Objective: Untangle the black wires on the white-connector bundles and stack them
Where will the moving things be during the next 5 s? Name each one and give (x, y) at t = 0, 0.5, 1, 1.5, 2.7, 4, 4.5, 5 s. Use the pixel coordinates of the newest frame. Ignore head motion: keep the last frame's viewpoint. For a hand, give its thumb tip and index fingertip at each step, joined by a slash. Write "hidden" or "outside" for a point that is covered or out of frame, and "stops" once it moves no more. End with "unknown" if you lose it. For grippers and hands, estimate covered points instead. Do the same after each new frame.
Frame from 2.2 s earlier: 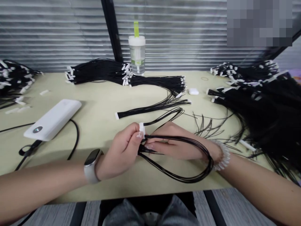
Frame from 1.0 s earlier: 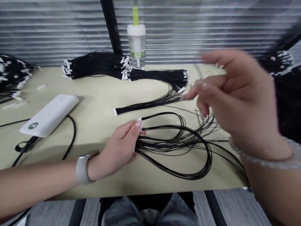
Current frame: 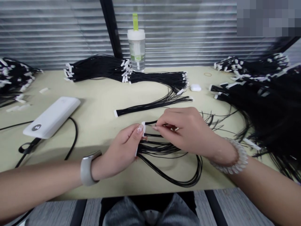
black wire harness with white connectors: (168, 149) (168, 150) (167, 146) (163, 135) (163, 138) (166, 136) (163, 135) (165, 138)
left hand: (143, 126)/(144, 140) (144, 128)/(144, 141) (142, 125)/(141, 138) (133, 115)/(137, 125) (140, 118)/(142, 129) (141, 117)/(142, 125) (138, 115)/(142, 125) (137, 117)/(143, 124)
right hand: (161, 127)/(161, 132) (159, 129)/(160, 134) (157, 122)/(162, 115) (177, 129)/(176, 137) (162, 125)/(169, 132) (169, 108)/(177, 116) (195, 87)/(187, 65) (169, 106)/(168, 110)

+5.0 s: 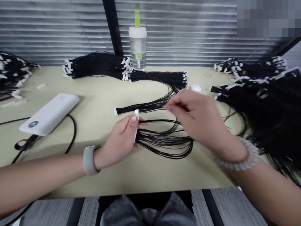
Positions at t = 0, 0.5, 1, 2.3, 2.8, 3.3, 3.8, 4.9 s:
black wire harness with white connectors: (165, 137) (163, 142) (163, 144) (161, 126) (166, 133) (170, 140) (170, 141) (167, 142)
left hand: (138, 116)/(143, 123) (141, 123)/(147, 128) (144, 124)/(146, 134) (130, 109)/(135, 116) (133, 114)/(139, 118) (135, 124)/(142, 126) (137, 124)/(142, 128) (142, 122)/(145, 134)
right hand: (170, 105)/(168, 109) (158, 120)/(156, 123) (157, 121)/(155, 125) (172, 125)/(169, 130) (153, 134)/(157, 144) (149, 137)/(155, 149) (148, 138)/(153, 147) (235, 64)/(228, 44)

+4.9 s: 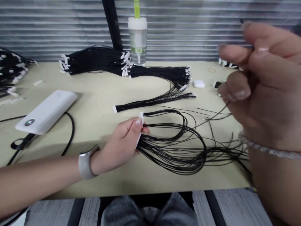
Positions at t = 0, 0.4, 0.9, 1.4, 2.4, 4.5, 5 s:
black wire harness with white connectors: (170, 143) (169, 146) (168, 145) (168, 146) (169, 151) (169, 137) (169, 137)
left hand: (143, 120)/(146, 134) (143, 120)/(145, 131) (142, 117)/(145, 130) (144, 118)/(146, 131) (148, 124)/(148, 136) (144, 117)/(147, 125) (143, 117)/(147, 125)
right hand: (252, 53)/(245, 29) (164, 119)/(163, 122) (172, 118)/(170, 122) (165, 118)/(165, 120) (156, 123)/(159, 125) unknown

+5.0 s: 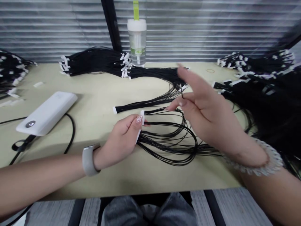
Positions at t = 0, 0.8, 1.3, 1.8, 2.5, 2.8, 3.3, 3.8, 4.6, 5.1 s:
black wire harness with white connectors: (168, 138) (162, 139) (167, 143) (171, 149) (168, 149) (168, 153) (170, 149) (186, 144) (154, 125) (156, 136)
left hand: (143, 118)/(147, 126) (139, 121)/(139, 135) (146, 123)/(143, 138) (150, 123)/(148, 137) (150, 124)/(146, 136) (145, 129)/(142, 140) (147, 125)/(148, 136) (150, 121)/(152, 133) (120, 111)/(125, 122) (121, 121)/(126, 128)
right hand: (182, 104)/(174, 79) (171, 122)/(167, 120) (167, 123)/(160, 126) (164, 125)/(163, 129) (161, 123)/(160, 127) (156, 126)/(156, 129) (155, 122)/(157, 125) (172, 124)/(195, 115) unknown

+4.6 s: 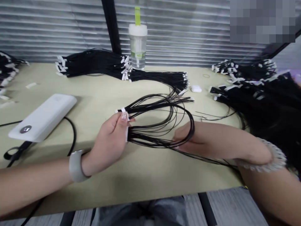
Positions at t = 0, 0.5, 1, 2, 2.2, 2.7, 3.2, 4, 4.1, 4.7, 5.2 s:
black wire harness with white connectors: (161, 129) (165, 140) (166, 142) (162, 128) (161, 135) (159, 136) (159, 138) (158, 142) (158, 142) (164, 140) (162, 135)
left hand: (128, 115)/(131, 126) (129, 125)/(133, 133) (132, 133)/(136, 137) (126, 116)/(131, 123) (130, 116)/(133, 126) (135, 120)/(135, 131) (135, 120)/(137, 130) (138, 123)/(136, 135) (138, 124)/(136, 135) (134, 117)/(134, 129) (128, 114)/(133, 124)

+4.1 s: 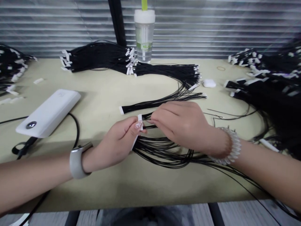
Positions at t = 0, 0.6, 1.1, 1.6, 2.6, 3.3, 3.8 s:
black wire harness with white connectors: (165, 144) (173, 143) (170, 137) (171, 138) (170, 138) (167, 137) (167, 140)
left hand: (143, 124)/(140, 136) (138, 116)/(138, 128) (132, 112)/(137, 123) (136, 114)/(139, 125) (136, 115)/(139, 126) (137, 117)/(139, 129) (139, 121)/(141, 132)
right hand: (158, 119)/(158, 122) (158, 136)/(174, 109) (160, 135)/(173, 137) (148, 136)/(154, 144) (147, 139)/(152, 144) (214, 53)/(204, 47) (169, 114)/(173, 119)

